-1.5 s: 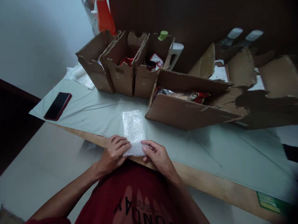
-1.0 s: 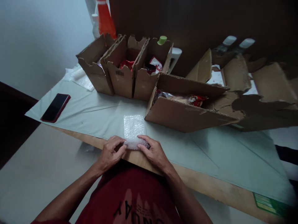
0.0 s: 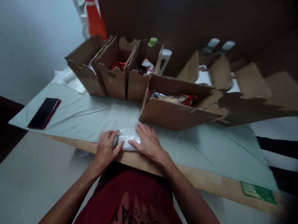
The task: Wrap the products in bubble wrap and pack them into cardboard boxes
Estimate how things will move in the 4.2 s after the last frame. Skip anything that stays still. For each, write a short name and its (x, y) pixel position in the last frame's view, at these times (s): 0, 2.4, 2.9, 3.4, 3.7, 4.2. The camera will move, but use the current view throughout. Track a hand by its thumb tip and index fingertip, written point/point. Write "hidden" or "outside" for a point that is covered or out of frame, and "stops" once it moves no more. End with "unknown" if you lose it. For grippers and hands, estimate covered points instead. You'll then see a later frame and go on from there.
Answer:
bubble wrap strip: (128, 139) (179, 69) stops
cardboard box with packaged bread: (179, 106) (179, 106) (183, 109) (197, 108) (185, 132) (166, 116)
left hand: (122, 138)/(122, 130) (159, 110)/(166, 92) (163, 121)/(153, 100) (158, 137)/(145, 106) (153, 162)/(143, 133) (159, 175)/(154, 148)

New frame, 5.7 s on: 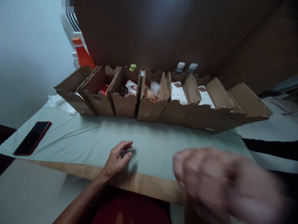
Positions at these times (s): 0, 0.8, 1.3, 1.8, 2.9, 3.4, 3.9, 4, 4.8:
cardboard box with maroon and white pouch: (127, 93) (117, 105) (139, 147) (162, 126) (160, 121) stops
bubble wrap strip: hidden hidden hidden hidden hidden (59, 103) (103, 144) (120, 154) (138, 160)
left hand: (130, 152)/(133, 143) (103, 154)/(107, 148) (112, 158)/(104, 138) (135, 146)/(127, 126) (84, 134)/(86, 128) (65, 110)/(66, 110) (127, 163)/(124, 159) (141, 188)/(137, 168) (112, 152)/(114, 143)
right hand: (178, 188)/(159, 183) (130, 116)/(127, 119) (188, 169)/(193, 147) (171, 144)/(175, 136) unknown

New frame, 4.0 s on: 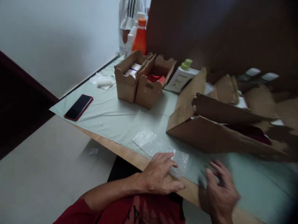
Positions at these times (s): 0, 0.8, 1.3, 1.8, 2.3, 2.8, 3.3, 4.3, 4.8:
bubble wrap strip: (158, 150) (176, 160) (174, 158) (173, 159) (170, 157) (172, 162) (172, 170) (156, 147) (152, 139)
left hand: (184, 191)/(179, 170) (152, 145)/(154, 137) (149, 144)/(151, 136) (151, 148)/(154, 143) (150, 147)/(150, 144) (151, 150)/(151, 142) (153, 154)/(153, 147) (144, 161)/(155, 151) (144, 146)/(143, 135)
right hand: (206, 168)/(207, 163) (211, 173)/(209, 166) (205, 175)/(202, 164) (203, 174)/(202, 162) (198, 174)/(196, 158) (204, 188)/(201, 172) (204, 190)/(208, 172) (177, 179)/(162, 163) (163, 164)/(158, 153)

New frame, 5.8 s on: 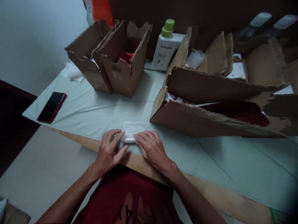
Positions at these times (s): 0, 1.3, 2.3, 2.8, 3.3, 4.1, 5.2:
cardboard box with maroon and white pouch: (219, 107) (219, 107) (214, 114) (200, 113) (167, 115) (215, 134) (141, 97)
bubble wrap strip: (133, 133) outside (196, 75) (165, 63) stops
left hand: (125, 143)/(126, 132) (178, 119)/(202, 100) (172, 124)/(189, 124) (169, 126)/(155, 95) (140, 139)/(131, 111) (163, 170)/(148, 131) (144, 156)/(130, 131)
right hand: (137, 141)/(131, 138) outside unknown

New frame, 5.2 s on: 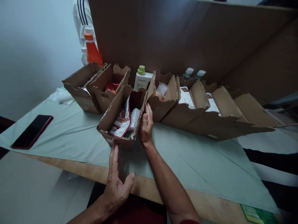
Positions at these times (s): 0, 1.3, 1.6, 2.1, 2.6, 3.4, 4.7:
cardboard box with maroon and white pouch: (125, 117) (137, 87) stops
cardboard box with red snack bags: (110, 86) (108, 91) (98, 124) (128, 140) (156, 122) (161, 126) (155, 128)
bubble wrap strip: (65, 97) (65, 97) (65, 97) (65, 97) (65, 97) (65, 97) (96, 154)
left hand: (130, 169)/(117, 146) (88, 159)/(89, 150) (74, 153)/(64, 141) (105, 155)/(99, 139) (131, 139)/(128, 126) (130, 142)/(126, 125) (87, 156)/(99, 146)
right hand: (146, 113)/(145, 102) (111, 100)/(109, 100) (124, 141)/(119, 143) (150, 172)/(159, 146) (166, 147)/(169, 142) (164, 153)/(168, 147) unknown

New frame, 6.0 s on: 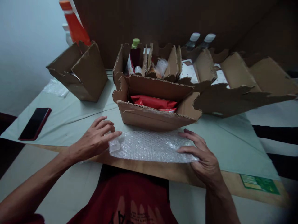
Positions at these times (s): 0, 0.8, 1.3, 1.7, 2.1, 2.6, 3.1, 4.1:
cardboard box with red snack bags: (154, 106) (155, 99) stops
bubble wrap strip: (151, 146) (145, 142) (142, 143) (131, 144) (139, 147) (107, 155) (103, 136) (111, 128)
left hand: (108, 139)/(120, 135) (129, 120)/(128, 112) (122, 133)/(127, 122) (101, 148)/(107, 142) (104, 146)/(104, 144) (97, 163)/(96, 157) (86, 161)/(92, 163) (98, 156)/(102, 148)
right hand: (187, 153)/(176, 151) (169, 119)/(171, 118) (166, 131)/(163, 125) (159, 149)/(154, 143) (170, 140)/(170, 141) (130, 138)/(125, 138) (119, 147)/(105, 140) (120, 163)/(110, 152)

